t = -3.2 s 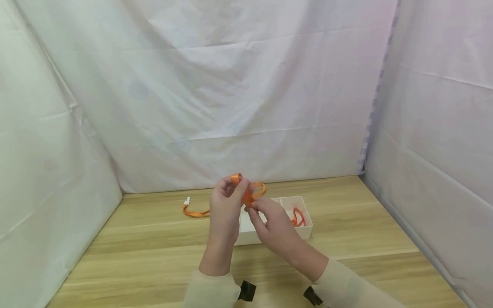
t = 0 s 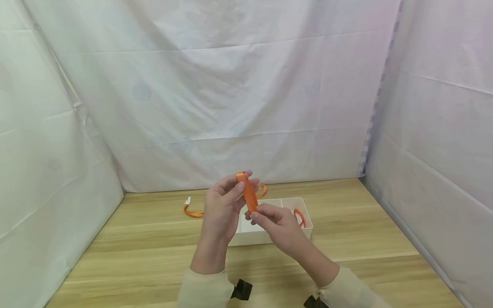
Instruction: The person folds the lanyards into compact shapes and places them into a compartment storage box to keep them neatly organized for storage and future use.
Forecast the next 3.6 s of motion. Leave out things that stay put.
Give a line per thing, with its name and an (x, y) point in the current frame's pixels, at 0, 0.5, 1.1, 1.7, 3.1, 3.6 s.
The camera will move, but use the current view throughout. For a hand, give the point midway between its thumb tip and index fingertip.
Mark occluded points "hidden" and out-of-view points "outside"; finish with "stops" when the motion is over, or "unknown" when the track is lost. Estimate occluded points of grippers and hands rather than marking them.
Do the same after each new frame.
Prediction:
left hand: (248, 178) (250, 185) (250, 186) (252, 187) (258, 197) unknown
right hand: (249, 216) (253, 215) (253, 217) (253, 218) (260, 209) unknown

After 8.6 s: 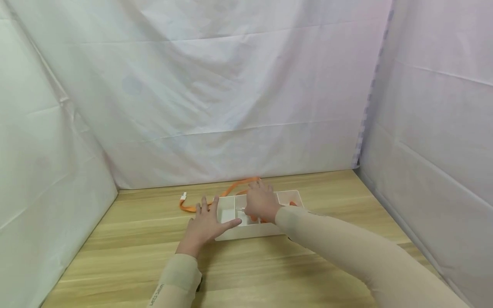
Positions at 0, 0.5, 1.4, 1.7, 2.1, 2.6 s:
right hand: (251, 213) (248, 220) (256, 200) (278, 198) (292, 205) unknown

